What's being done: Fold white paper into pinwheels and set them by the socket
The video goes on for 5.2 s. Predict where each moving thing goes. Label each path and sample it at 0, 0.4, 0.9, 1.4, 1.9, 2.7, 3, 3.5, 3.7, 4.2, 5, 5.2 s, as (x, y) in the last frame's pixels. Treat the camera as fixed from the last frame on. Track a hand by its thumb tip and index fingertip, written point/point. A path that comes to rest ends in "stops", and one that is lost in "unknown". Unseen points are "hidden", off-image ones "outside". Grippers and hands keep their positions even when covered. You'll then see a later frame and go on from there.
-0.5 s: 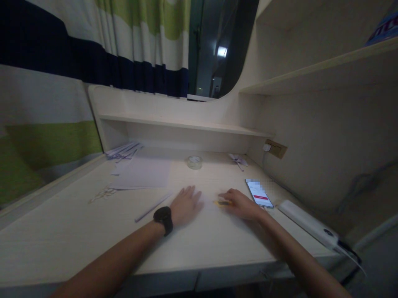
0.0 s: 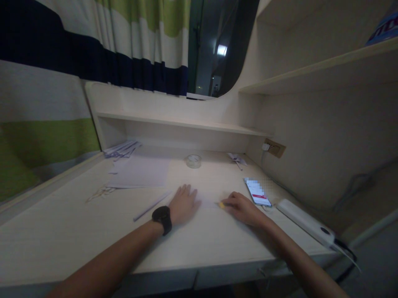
yellow utility knife: (231, 206) (231, 207) (230, 209) (229, 208) (230, 209) (235, 215) (235, 215) (234, 213) (238, 210) (238, 207) (226, 206) (225, 207)
folded white paper triangle: (202, 200) (201, 200) (200, 200) (201, 202) (201, 202) (201, 203) (201, 203) (201, 179) (194, 184) (196, 191) (200, 200) (201, 202)
right hand: (226, 207)/(221, 204) (221, 208)/(217, 204) (219, 209)/(213, 204) (219, 211)/(213, 205) (218, 209)/(214, 207) (226, 218)/(220, 215) (226, 218)/(221, 216) (227, 216)/(222, 213) (229, 211)/(224, 206) (230, 202)/(226, 198) (215, 203)/(215, 205) (213, 204)/(212, 205)

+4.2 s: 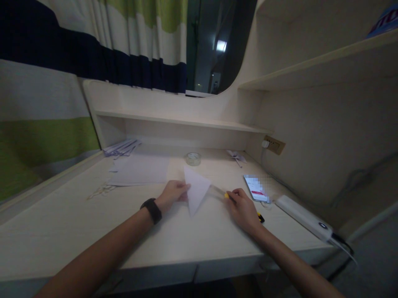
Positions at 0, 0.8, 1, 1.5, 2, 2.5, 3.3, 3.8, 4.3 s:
yellow utility knife: (238, 204) (226, 203) (225, 203) (225, 206) (227, 206) (225, 206) (227, 207) (234, 204) (234, 199)
folded white paper triangle: (195, 188) (200, 197) (201, 198) (201, 200) (200, 200) (200, 201) (199, 200) stops
left hand: (193, 186)/(191, 190) (195, 194)/(188, 198) (201, 202)/(206, 194) (203, 205)/(201, 194) (200, 202)/(197, 190) (199, 202)/(197, 189) (197, 203)/(198, 191) (192, 207)/(192, 201) (189, 203)/(187, 208)
right hand: (230, 199)/(226, 195) (215, 200)/(214, 202) (213, 200)/(211, 202) (217, 206)/(213, 205) (217, 206)/(213, 204) (215, 206)/(211, 204) (217, 210)/(213, 208) (227, 207)/(223, 205) (225, 196)/(228, 199)

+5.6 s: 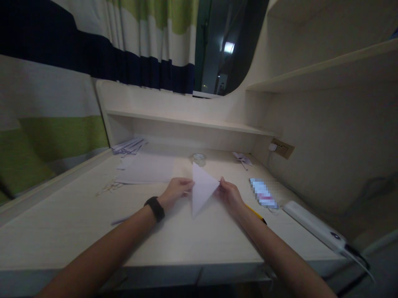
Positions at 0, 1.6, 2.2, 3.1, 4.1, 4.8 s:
yellow utility knife: (249, 209) (249, 209) (249, 209) (249, 209) (249, 209) (239, 202)
folded white paper triangle: (202, 186) (193, 184) (195, 179) (202, 177) (198, 192) (200, 195)
left hand: (196, 183)/(197, 186) (187, 173)/(192, 175) (182, 173)/(183, 165) (187, 182)/(188, 176) (194, 201)/(198, 184) (194, 201)/(197, 185)
right hand: (219, 179)/(215, 184) (206, 195)/(205, 187) (213, 185)/(213, 184) (217, 185)/(221, 180) (206, 204)/(206, 185) (235, 202)/(237, 199)

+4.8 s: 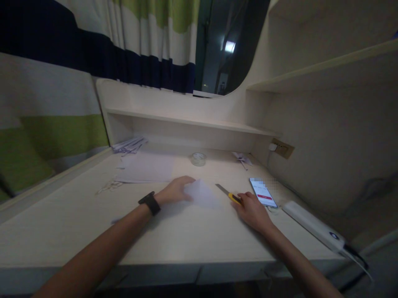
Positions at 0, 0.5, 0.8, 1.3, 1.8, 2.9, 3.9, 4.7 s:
yellow utility knife: (239, 201) (231, 208) (231, 208) (231, 210) (230, 211) (230, 212) (230, 214) (235, 220)
folded white paper triangle: (200, 195) (201, 199) (199, 194) (199, 196) (199, 199) (199, 200) hidden (203, 203)
left hand: (193, 200)/(197, 184) (195, 199)/(187, 201) (194, 188)/(192, 179) (208, 205)/(212, 199) (207, 204)/(211, 195) (206, 203)/(203, 188) unknown
right hand: (234, 202)/(236, 199) (232, 210)/(226, 207) (230, 211)/(224, 206) (228, 212)/(222, 205) (227, 212)/(221, 207) (220, 211)/(219, 211) (221, 213)/(218, 213) (227, 221)/(222, 218)

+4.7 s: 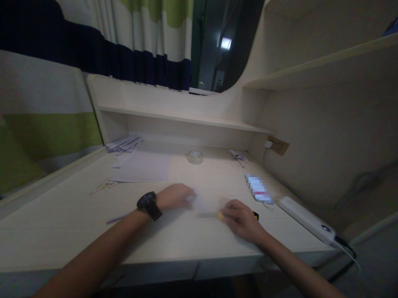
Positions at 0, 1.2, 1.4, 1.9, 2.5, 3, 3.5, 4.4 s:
yellow utility knife: (232, 216) (238, 207) (239, 205) (227, 203) (222, 203) (222, 207) (222, 208) (221, 211)
folded white paper triangle: (200, 201) (196, 179) (196, 184) (199, 196) (201, 199) (197, 197) stops
left hand: (193, 208)/(195, 199) (191, 176)/(191, 179) (193, 180)/(192, 184) (195, 194)/(187, 194) (200, 202)/(204, 192) (201, 197)/(190, 192) (198, 198)/(193, 184) (199, 199)/(193, 184)
right hand: (224, 218)/(219, 215) (232, 205)/(229, 200) (234, 204)/(231, 198) (218, 201)/(217, 201) (212, 203)/(211, 203) (216, 208)/(211, 205) (214, 208)/(209, 205) (210, 208)/(209, 208)

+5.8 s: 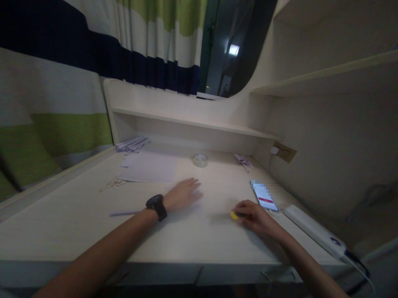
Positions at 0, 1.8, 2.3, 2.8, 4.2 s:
yellow utility knife: (243, 218) (247, 207) (245, 210) (245, 213) (247, 218)
folded white paper triangle: (200, 199) (200, 206) (200, 207) (200, 207) hidden
left hand: (202, 196)/(202, 186) (198, 210)/(198, 202) stops
right hand: (237, 218)/(231, 214) (227, 204)/(226, 202) (224, 207)/(223, 205) (223, 209)/(222, 207) (223, 212)/(221, 211)

